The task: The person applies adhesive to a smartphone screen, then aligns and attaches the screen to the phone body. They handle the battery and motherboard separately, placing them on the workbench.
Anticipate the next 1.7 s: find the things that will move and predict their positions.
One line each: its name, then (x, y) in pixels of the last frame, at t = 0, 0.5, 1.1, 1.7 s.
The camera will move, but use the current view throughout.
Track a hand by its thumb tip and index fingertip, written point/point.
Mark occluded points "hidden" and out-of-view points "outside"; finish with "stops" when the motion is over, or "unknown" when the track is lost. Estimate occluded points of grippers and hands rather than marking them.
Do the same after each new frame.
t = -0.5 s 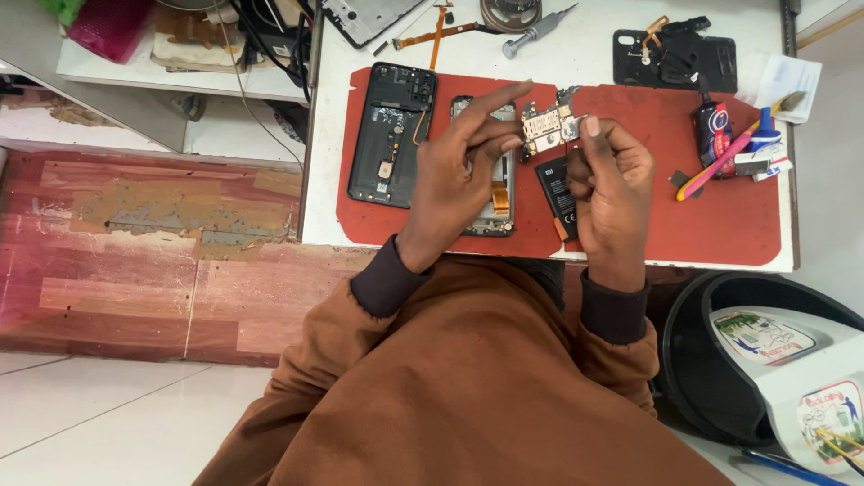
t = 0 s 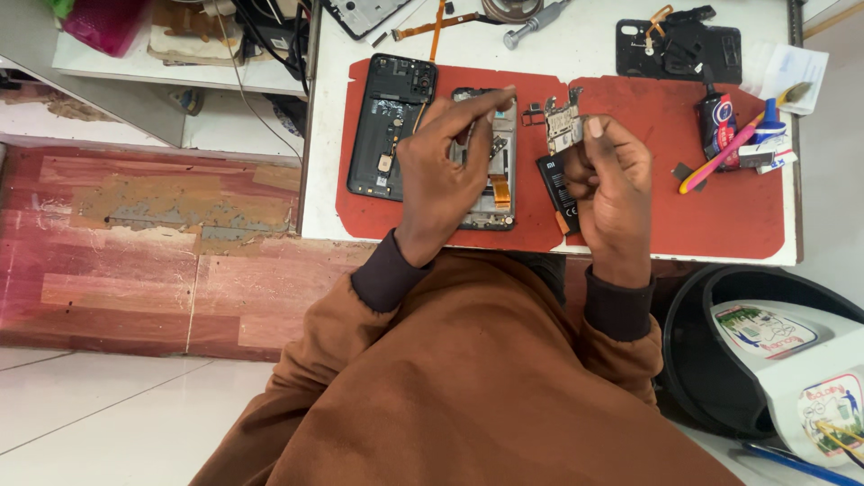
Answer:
small phone motherboard with metal shields: (564, 126) (541, 110) (430, 70) (558, 128)
left hand: (489, 116)/(507, 84) (465, 100)/(467, 65) (424, 100)/(413, 80) (541, 151)/(533, 115)
right hand: (596, 122)/(583, 148) (580, 116)/(568, 132) (548, 103)/(500, 77) (575, 125)/(565, 109)

